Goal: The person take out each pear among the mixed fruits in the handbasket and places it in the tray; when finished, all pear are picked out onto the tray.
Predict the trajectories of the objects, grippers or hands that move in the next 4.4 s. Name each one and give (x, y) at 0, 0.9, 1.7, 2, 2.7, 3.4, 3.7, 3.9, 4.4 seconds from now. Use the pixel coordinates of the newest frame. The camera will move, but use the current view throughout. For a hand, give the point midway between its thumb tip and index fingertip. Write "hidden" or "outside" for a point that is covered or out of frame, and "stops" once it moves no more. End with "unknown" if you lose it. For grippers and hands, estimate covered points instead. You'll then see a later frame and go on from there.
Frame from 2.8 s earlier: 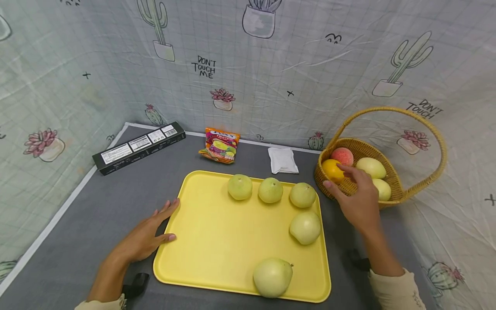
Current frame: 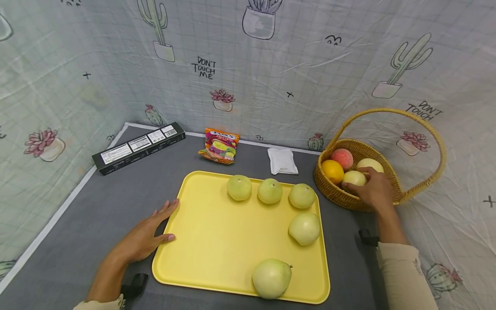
pale green pear: (355, 182) (360, 169) (327, 170) (314, 176) (291, 190) (275, 206) (273, 215) (271, 219) (270, 222)
right hand: (353, 176) (360, 166) (328, 171) (314, 177) (289, 192) (272, 209) (268, 217) (266, 222) (265, 225)

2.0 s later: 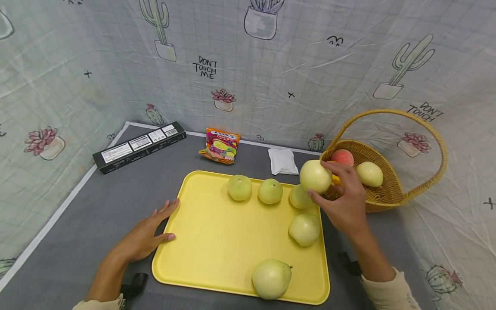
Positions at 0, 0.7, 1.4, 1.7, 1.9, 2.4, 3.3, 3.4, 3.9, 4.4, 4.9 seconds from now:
pale green pear: (315, 177) (292, 190) (276, 206) (273, 215) (271, 219) stops
right hand: (315, 178) (290, 192) (273, 209) (269, 217) (266, 222) (266, 225) (281, 210) (287, 204) (321, 178) (344, 166) (362, 159)

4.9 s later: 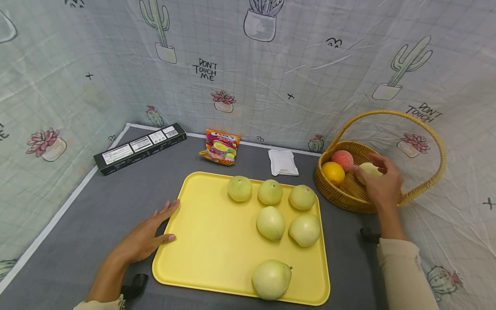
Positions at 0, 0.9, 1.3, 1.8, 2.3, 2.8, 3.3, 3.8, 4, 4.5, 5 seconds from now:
pale yellow-green pear: (369, 174) (367, 174) (363, 174) (365, 171) (365, 165) (356, 160) (333, 163) (308, 173) (297, 177) (273, 188) (254, 196)
right hand: (362, 160) (366, 167) (360, 170) (363, 166) (364, 161) (355, 158) (333, 163) (305, 174) (294, 178) (266, 190) (248, 199)

